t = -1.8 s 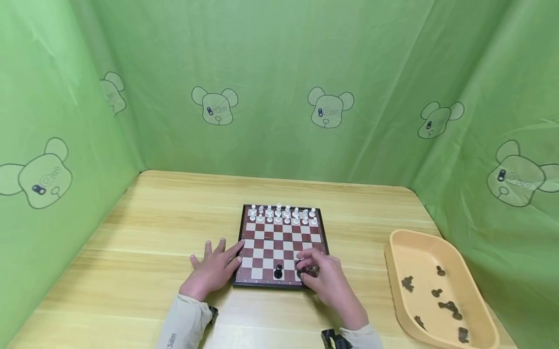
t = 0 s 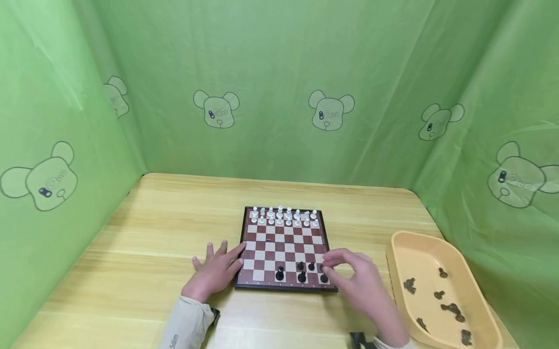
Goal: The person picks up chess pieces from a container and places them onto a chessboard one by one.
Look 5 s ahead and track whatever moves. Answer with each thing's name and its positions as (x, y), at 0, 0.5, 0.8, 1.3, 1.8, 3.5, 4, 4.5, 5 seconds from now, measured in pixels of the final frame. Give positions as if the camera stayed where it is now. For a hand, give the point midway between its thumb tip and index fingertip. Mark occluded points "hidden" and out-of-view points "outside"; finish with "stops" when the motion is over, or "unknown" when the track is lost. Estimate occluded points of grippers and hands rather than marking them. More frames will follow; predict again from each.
black chess rook: (450, 307) (450, 307) (450, 307) (450, 307) hidden (441, 291) (430, 270) (375, 254) (356, 239)
right hand: (337, 260) (423, 249) (455, 247) (454, 282) (440, 298) (444, 287) (432, 265) (382, 256) (367, 239)

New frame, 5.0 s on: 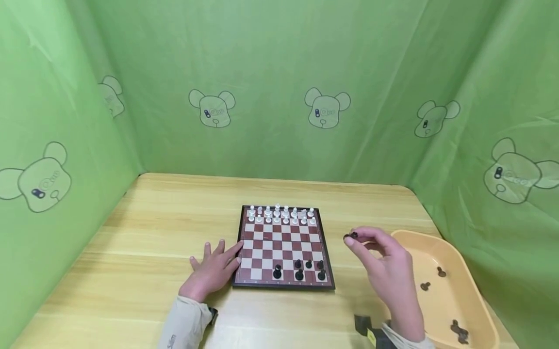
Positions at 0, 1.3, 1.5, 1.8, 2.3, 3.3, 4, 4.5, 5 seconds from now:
black chess rook: (351, 237) (249, 239) (242, 244) (240, 248) (241, 253) (243, 267) stops
right hand: (363, 237) (265, 239) (256, 243) (253, 246) (253, 251) (255, 263) (256, 267) stops

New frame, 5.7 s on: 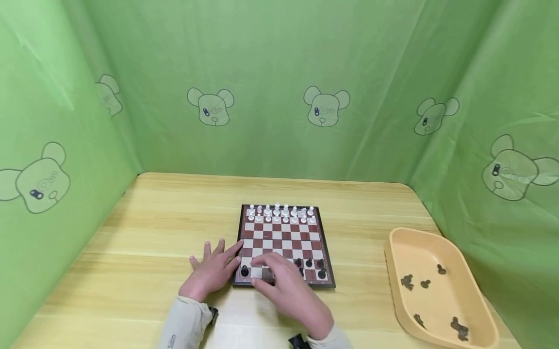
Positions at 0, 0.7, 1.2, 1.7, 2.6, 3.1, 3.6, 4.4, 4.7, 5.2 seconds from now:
black chess pawn: (425, 284) (425, 284) (425, 284) (425, 284) (417, 282) (424, 280) (427, 262) (393, 240) (374, 234) (341, 216)
right hand: (266, 270) (398, 261) (437, 258) unknown

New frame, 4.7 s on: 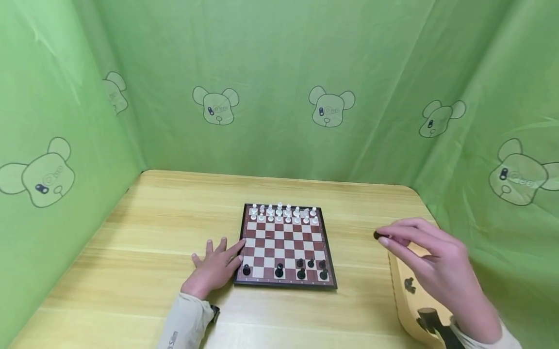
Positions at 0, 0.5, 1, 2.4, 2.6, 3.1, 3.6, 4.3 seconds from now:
black chess pawn: (379, 236) (345, 217) (320, 192) (289, 230) (288, 241) (288, 255) (289, 259) (289, 261)
right hand: (392, 238) (361, 216) (334, 192) (302, 232) (301, 240) (299, 254) (301, 257) (301, 260)

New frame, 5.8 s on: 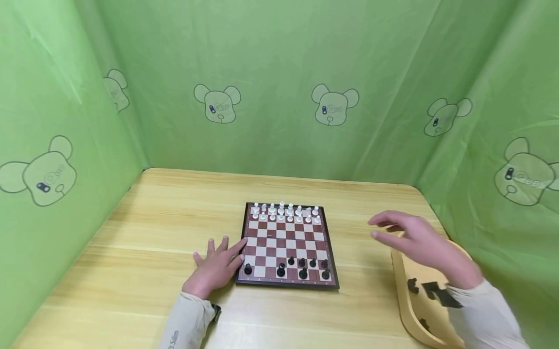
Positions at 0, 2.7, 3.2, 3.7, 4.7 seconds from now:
black chess pawn: hidden hidden (448, 300) (438, 267) (364, 220)
right hand: (383, 227) (454, 310) (452, 291) (447, 259) (379, 227)

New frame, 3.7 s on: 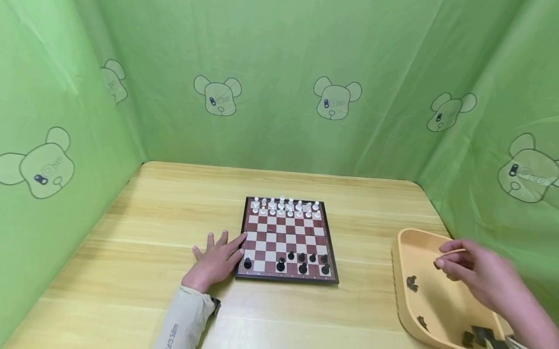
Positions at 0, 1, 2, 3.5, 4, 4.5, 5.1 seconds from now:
black chess pawn: (438, 264) (365, 216) (307, 220) (281, 245) (281, 252) stops
right hand: (447, 256) (380, 224) (322, 220) (293, 242) (293, 248) stops

